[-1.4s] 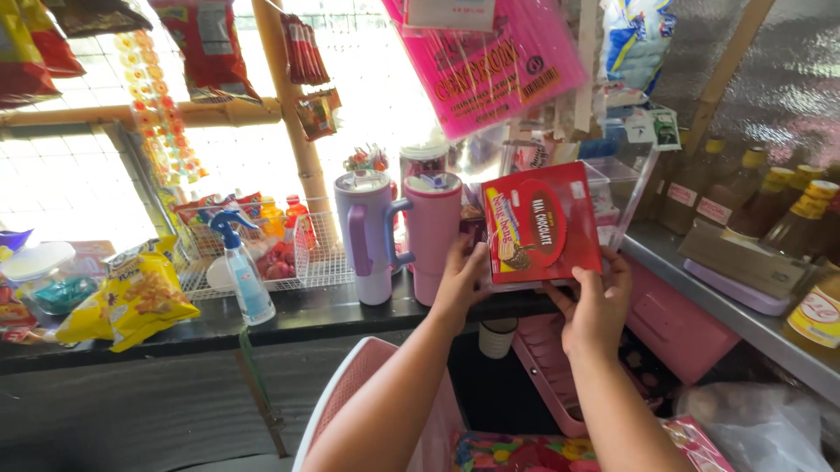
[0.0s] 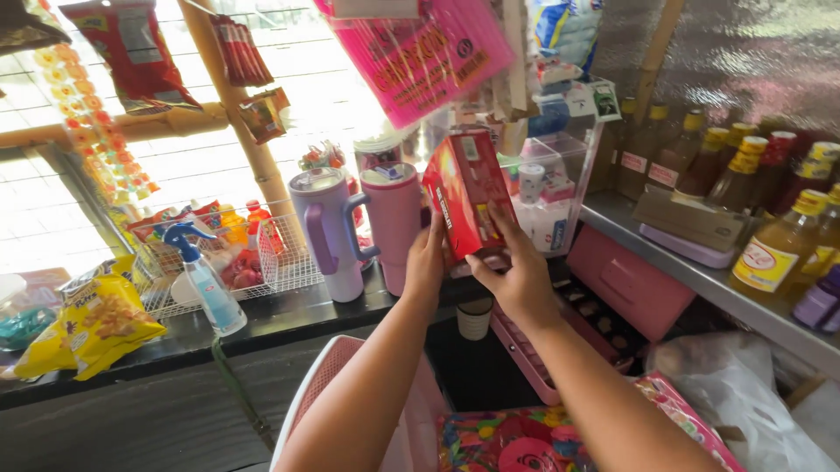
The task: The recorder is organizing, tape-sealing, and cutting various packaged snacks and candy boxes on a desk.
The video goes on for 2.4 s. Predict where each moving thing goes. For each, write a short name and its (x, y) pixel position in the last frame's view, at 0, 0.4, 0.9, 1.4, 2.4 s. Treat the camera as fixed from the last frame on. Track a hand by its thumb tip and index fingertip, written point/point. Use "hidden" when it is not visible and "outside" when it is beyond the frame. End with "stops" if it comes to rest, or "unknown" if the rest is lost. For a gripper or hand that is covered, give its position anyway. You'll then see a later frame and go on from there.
red chocolate snack box: (469, 197) (454, 182) (448, 205) (441, 196) (458, 214)
left hand: (433, 218)/(456, 223) (418, 223)/(409, 191) (419, 216)/(412, 200) (417, 210)/(408, 185) (525, 381)/(516, 374)
right hand: (472, 259)/(498, 202) (452, 234)/(466, 176) (439, 190)/(454, 151) (430, 218)/(431, 186) (594, 407)/(602, 404)

